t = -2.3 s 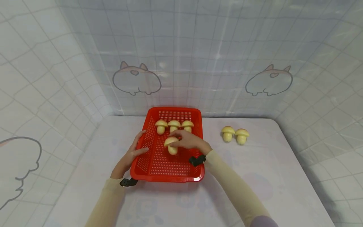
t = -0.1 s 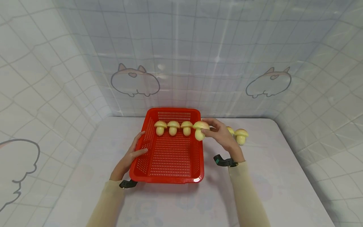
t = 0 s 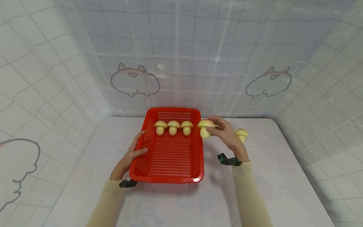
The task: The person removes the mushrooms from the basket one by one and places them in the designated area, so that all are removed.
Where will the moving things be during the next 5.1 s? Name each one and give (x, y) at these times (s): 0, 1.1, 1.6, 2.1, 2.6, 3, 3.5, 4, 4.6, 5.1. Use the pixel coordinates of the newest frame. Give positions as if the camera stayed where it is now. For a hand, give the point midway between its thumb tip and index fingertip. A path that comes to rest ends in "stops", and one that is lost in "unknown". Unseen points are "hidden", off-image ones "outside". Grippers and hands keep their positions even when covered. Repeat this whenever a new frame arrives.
yellow toy mushroom: (206, 128) (234, 127) (240, 129) (245, 132) (250, 133) (254, 134) (257, 136) (256, 140) stops
right hand: (202, 125) (231, 123) (239, 125) (243, 127) (247, 128) (251, 130) (253, 132) (253, 136) stops

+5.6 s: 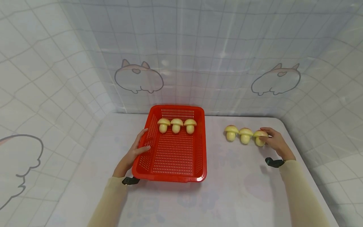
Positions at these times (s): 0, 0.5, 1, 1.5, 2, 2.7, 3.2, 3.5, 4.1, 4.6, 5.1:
right hand: (257, 134) (257, 133) (257, 133) (257, 130) (243, 127) (232, 130) (228, 131) (224, 131) (214, 130) (208, 128) (200, 125)

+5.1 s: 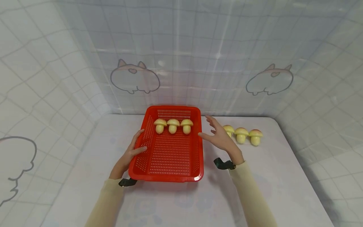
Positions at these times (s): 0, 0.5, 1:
right hand: (197, 125) (188, 123) (175, 122)

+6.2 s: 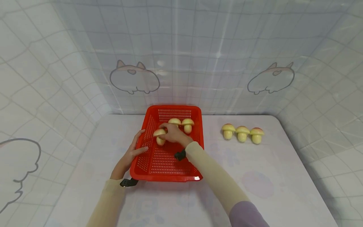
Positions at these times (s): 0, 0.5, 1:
yellow toy mushroom: (160, 137) (163, 132) (174, 124)
right hand: (153, 133) (156, 129) (167, 121)

